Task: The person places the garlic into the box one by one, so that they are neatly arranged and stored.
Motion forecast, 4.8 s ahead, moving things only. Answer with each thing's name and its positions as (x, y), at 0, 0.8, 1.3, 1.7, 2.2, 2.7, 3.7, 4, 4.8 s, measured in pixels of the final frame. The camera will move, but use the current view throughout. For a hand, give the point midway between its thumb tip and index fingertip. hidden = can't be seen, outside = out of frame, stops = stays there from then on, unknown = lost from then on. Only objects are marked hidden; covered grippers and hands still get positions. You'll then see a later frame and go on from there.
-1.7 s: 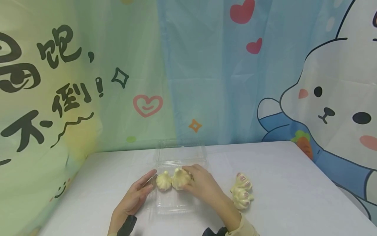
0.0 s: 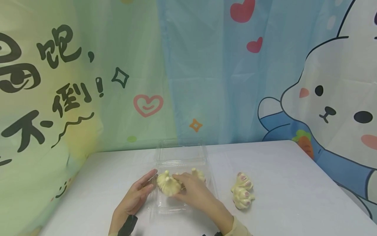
garlic bulb: (171, 186) (169, 191) (169, 193) (170, 195) (170, 196) (169, 196) (167, 197) stops
right hand: (178, 184) (175, 188) (176, 189) (176, 192) (177, 193) stops

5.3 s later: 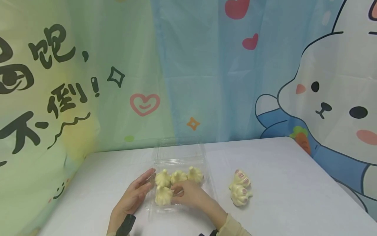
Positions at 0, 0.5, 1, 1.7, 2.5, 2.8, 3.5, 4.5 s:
right hand: (176, 193) (176, 190) (181, 179) (223, 157) (232, 161) (233, 163) (240, 174) (239, 175)

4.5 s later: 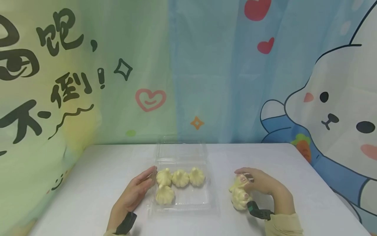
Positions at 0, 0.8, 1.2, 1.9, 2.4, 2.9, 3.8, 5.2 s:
garlic bulb with purple streaks: (242, 182) (240, 180) (240, 178) (240, 177) (237, 176) stops

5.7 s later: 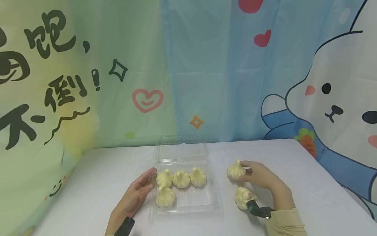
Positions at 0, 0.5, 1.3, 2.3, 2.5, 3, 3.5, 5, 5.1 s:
garlic bulb with purple streaks: (236, 171) (235, 169) (233, 168) hidden hidden (230, 167) (229, 168) (216, 170) (215, 171)

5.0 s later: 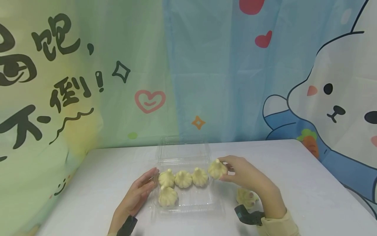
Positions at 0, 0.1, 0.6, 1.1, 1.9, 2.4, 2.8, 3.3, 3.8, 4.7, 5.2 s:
garlic bulb with purple streaks: (217, 170) (216, 170) (211, 173) (208, 175) (203, 178) (199, 182) (196, 185) (192, 190) (190, 193) stops
right hand: (223, 168) (222, 168) (216, 171) (214, 172) (208, 176) (205, 179) (202, 181) (198, 187) (196, 190) stops

